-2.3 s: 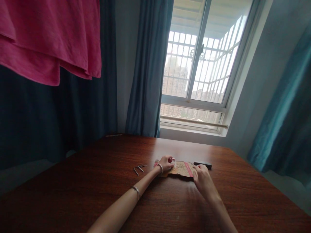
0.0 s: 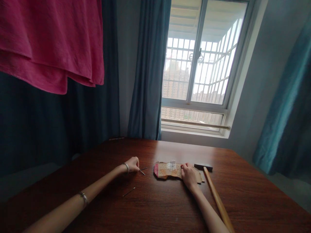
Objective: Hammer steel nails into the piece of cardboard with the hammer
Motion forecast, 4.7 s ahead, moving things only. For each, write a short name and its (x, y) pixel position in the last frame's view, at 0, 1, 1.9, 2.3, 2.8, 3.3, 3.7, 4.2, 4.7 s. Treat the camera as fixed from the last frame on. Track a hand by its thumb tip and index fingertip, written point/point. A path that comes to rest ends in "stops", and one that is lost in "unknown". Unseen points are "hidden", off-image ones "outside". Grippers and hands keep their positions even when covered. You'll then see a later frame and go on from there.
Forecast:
steel nail: (138, 170) (170, 167) (175, 162) stops
steel nail: (129, 192) (149, 194) stops
left hand: (137, 169)/(138, 170) (171, 170)/(170, 171) (173, 161)/(175, 154) (175, 162)/(176, 159) (174, 162)/(176, 160) (177, 163)/(176, 162) stops
right hand: (184, 169)/(181, 168) (172, 168)/(170, 168) (177, 162)/(175, 162) (177, 163)/(174, 162) (177, 162)/(175, 162) (177, 163)/(174, 163) (178, 164)/(175, 164) (183, 162)/(181, 158) (214, 195)/(218, 198)

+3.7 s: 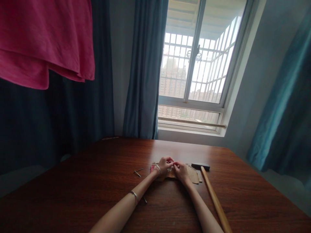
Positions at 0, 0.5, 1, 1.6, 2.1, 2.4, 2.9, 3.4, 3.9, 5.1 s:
hammer with wooden handle: (209, 186) (209, 186) (210, 186) (198, 174) (188, 170) (186, 169) stops
right hand: (175, 164)/(172, 164) (180, 162)/(178, 158) (212, 196)/(216, 199) (201, 182)/(200, 184) (190, 175)/(191, 181) (190, 175)/(190, 181) (188, 175)/(189, 181) stops

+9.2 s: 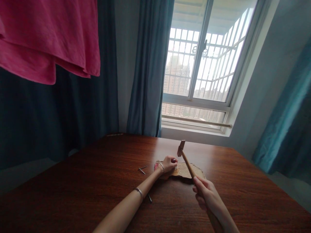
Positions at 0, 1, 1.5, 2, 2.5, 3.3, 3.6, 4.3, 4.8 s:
hammer with wooden handle: (190, 170) (192, 170) (198, 169) (192, 170) (190, 170) (190, 172) (190, 172) (190, 173) (196, 166)
right hand: (194, 178)/(192, 183) (196, 177)/(194, 182) (198, 171)/(198, 175) (196, 176)/(195, 182) (194, 176)/(193, 182) (194, 177)/(194, 183) (194, 177)/(193, 183) (194, 177)/(194, 184) (196, 167)/(195, 171)

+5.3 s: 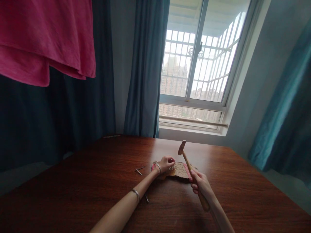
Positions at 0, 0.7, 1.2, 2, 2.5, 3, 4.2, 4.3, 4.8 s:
hammer with wooden handle: (190, 170) (187, 168) (185, 170) (186, 168) (192, 164) (193, 170) (189, 171) (190, 169) (189, 171)
right hand: (191, 169)/(189, 172) (191, 174)/(191, 180) (190, 175)/(189, 180) (189, 174)/(188, 180) (192, 164)/(192, 169) (192, 168)/(192, 171) (194, 176)/(193, 181) (195, 175)/(195, 181) (194, 176)/(191, 179)

